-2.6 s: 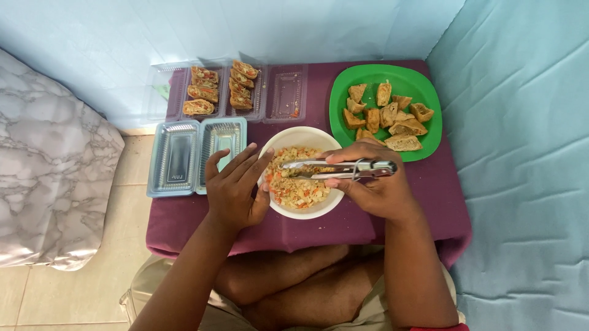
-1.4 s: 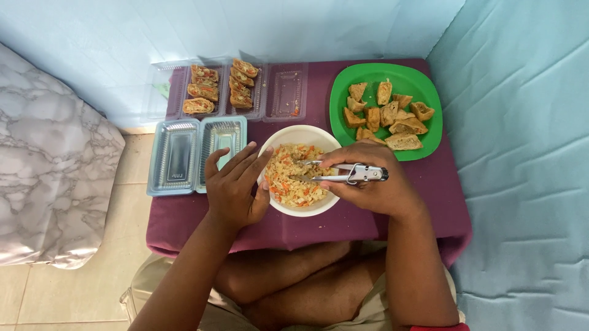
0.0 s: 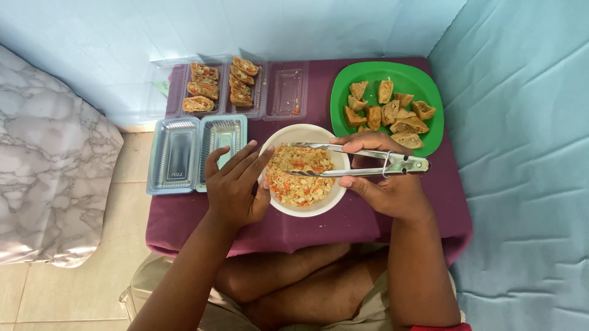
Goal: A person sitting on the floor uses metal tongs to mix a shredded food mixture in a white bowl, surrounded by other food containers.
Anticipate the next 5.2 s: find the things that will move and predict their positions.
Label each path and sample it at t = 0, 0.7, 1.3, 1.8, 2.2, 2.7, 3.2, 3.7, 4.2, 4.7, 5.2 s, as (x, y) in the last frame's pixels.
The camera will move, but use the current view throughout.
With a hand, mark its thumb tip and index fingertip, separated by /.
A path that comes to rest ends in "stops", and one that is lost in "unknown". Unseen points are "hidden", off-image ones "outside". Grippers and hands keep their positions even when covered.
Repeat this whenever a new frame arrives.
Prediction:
metal tongs: (359, 161) (339, 173) (337, 171) (346, 161) (332, 155) (297, 146) (281, 158) (267, 151) (266, 152) (330, 147) (396, 148)
white bowl of shredded food mixture: (304, 170) (304, 170) (304, 170) (304, 170) (304, 170) (243, 174) (191, 191) (180, 186) (186, 181) (238, 166) (319, 160)
left hand: (266, 183)/(276, 147) (265, 182)/(273, 146) (266, 182)/(274, 146) (257, 181)/(268, 146) (244, 180)/(250, 144) (257, 213)/(223, 148) (222, 245)/(188, 197) (220, 245)/(179, 201) (222, 241)/(178, 200) (258, 231)/(214, 189) (315, 226)/(282, 179)
right hand: (334, 178)/(345, 151) (319, 191)/(320, 165) (313, 185)/(316, 167) (319, 181)/(327, 153) (310, 179)/(310, 146) (279, 169)/(281, 138) (255, 185)/(260, 143) (243, 183)/(249, 140) (238, 183)/(242, 140) (292, 180)/(304, 134) (370, 168)/(387, 114)

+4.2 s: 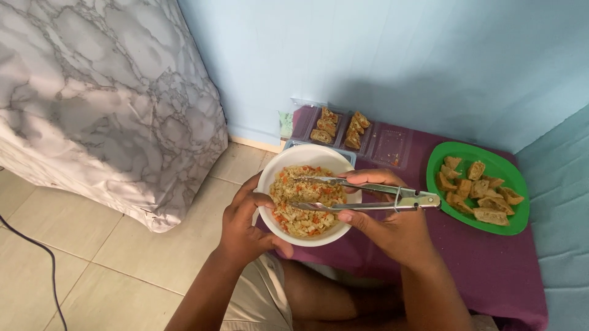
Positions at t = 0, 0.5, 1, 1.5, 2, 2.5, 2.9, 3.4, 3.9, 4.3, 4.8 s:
metal tongs: (365, 196) (418, 211) (471, 232) (485, 236) (490, 230) (502, 237) (473, 221) (469, 238) (465, 243) (456, 236) (477, 239)
white bowl of shredded food mixture: (309, 195) (344, 199) (400, 218) (412, 218) (413, 223) (408, 222) (416, 224) stops
left hand: (295, 254)/(272, 207) (324, 257)/(302, 209) (371, 274)/(354, 222) (382, 264)/(368, 220) (386, 270)/(376, 224) (383, 251)/(374, 218) (387, 246)/(390, 201) (385, 241)/(390, 195) stops
right hand: (334, 211)/(348, 181) (377, 225)/(398, 193) (443, 241)/(468, 203) (458, 242)/(490, 205) (470, 235)/(506, 198) (471, 239)/(503, 209) (440, 225)/(462, 206) (435, 241)/(451, 222) (435, 253)/(450, 227) (426, 241)/(442, 225) (445, 239)/(466, 229)

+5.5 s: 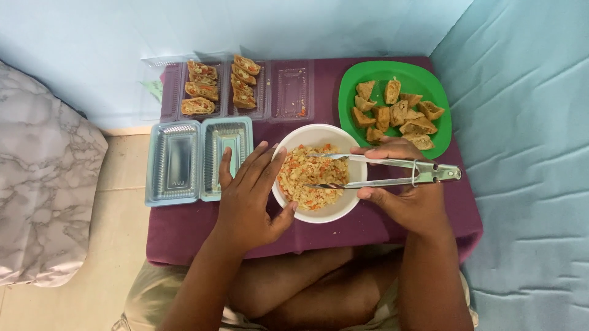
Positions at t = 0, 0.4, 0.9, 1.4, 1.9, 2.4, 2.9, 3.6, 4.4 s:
metal tongs: (387, 172) (390, 174) (379, 168) (384, 174) (384, 193) (361, 195) (350, 187) (362, 197) (380, 184)
right hand: (349, 194)/(370, 158) (361, 196)/(371, 164) (348, 180)/(363, 160) (357, 191)/(364, 167) (353, 217)/(361, 183) (331, 210)/(340, 185) (321, 197)/(334, 179) (335, 205)/(342, 190) (346, 194)/(356, 176)

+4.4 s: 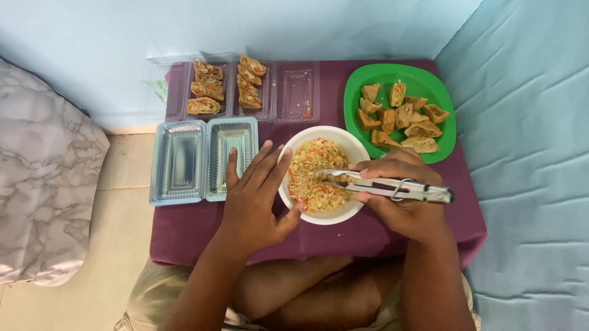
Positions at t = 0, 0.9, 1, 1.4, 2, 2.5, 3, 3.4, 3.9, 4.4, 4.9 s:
metal tongs: (385, 187) (369, 197) (367, 187) (384, 158) (380, 169) (359, 166) (358, 167) (368, 151) (368, 174) (363, 185) (354, 185)
left hand: (302, 203)/(291, 151) (299, 202)/(294, 158) (297, 200)/(293, 160) (294, 196)/(287, 163) (293, 192)/(284, 164) (292, 192)/(283, 155) (295, 196)/(287, 151) (294, 196)/(287, 153) stops
right hand: (350, 196)/(360, 178) (344, 213)/(352, 188) (340, 200)/(348, 179) (356, 171)/(372, 150) (347, 184)/(362, 153) (336, 177)/(347, 158) (341, 178)/(346, 159) (341, 159)/(361, 146) (340, 187)/(350, 166) (338, 199)/(341, 175) (336, 192)/(338, 176)

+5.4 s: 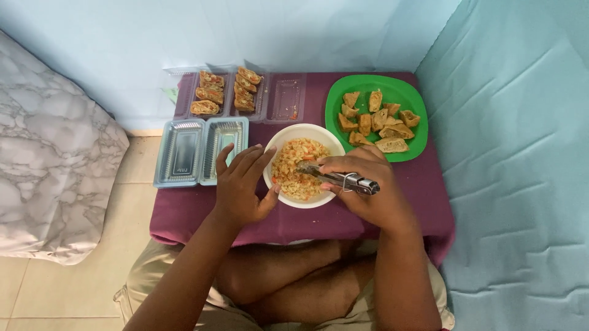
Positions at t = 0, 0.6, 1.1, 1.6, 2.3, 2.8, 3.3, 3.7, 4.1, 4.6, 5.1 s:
metal tongs: (339, 178) (346, 173) (335, 185) (331, 184) (331, 177) (329, 176) (339, 162) (331, 167) (337, 180) (340, 176) (343, 176)
right hand: (321, 181)/(322, 170) (324, 178)/(330, 161) (312, 193)/(318, 179) (312, 198)/(317, 178) (311, 184)/(318, 168) (307, 181)/(315, 169) (315, 168)/(325, 155) (311, 174)/(317, 159) (319, 188)/(322, 173) (320, 183)/(326, 168) (323, 181)/(329, 168)

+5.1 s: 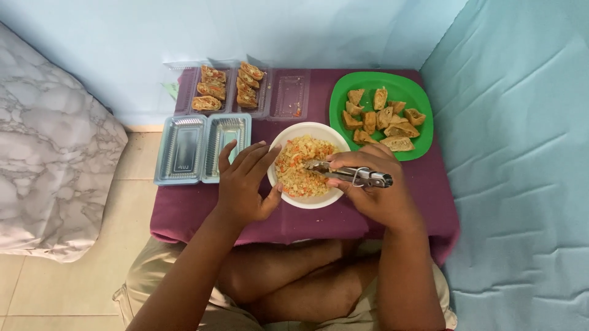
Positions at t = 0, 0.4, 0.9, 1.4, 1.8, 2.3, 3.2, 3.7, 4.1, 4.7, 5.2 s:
metal tongs: (348, 174) (350, 176) (359, 173) (351, 183) (340, 184) (332, 173) (339, 169) (348, 176) (350, 160) (355, 166) (341, 177)
right hand: (328, 179)/(334, 166) (332, 178)/(338, 170) (334, 178)/(342, 164) (321, 198)/(332, 179) (316, 199)/(326, 178) (310, 182)/(318, 166) (314, 176)/(324, 159) (325, 176)/(332, 166) (330, 161)/(345, 156) (325, 168)/(341, 160) (318, 184)/(329, 174)

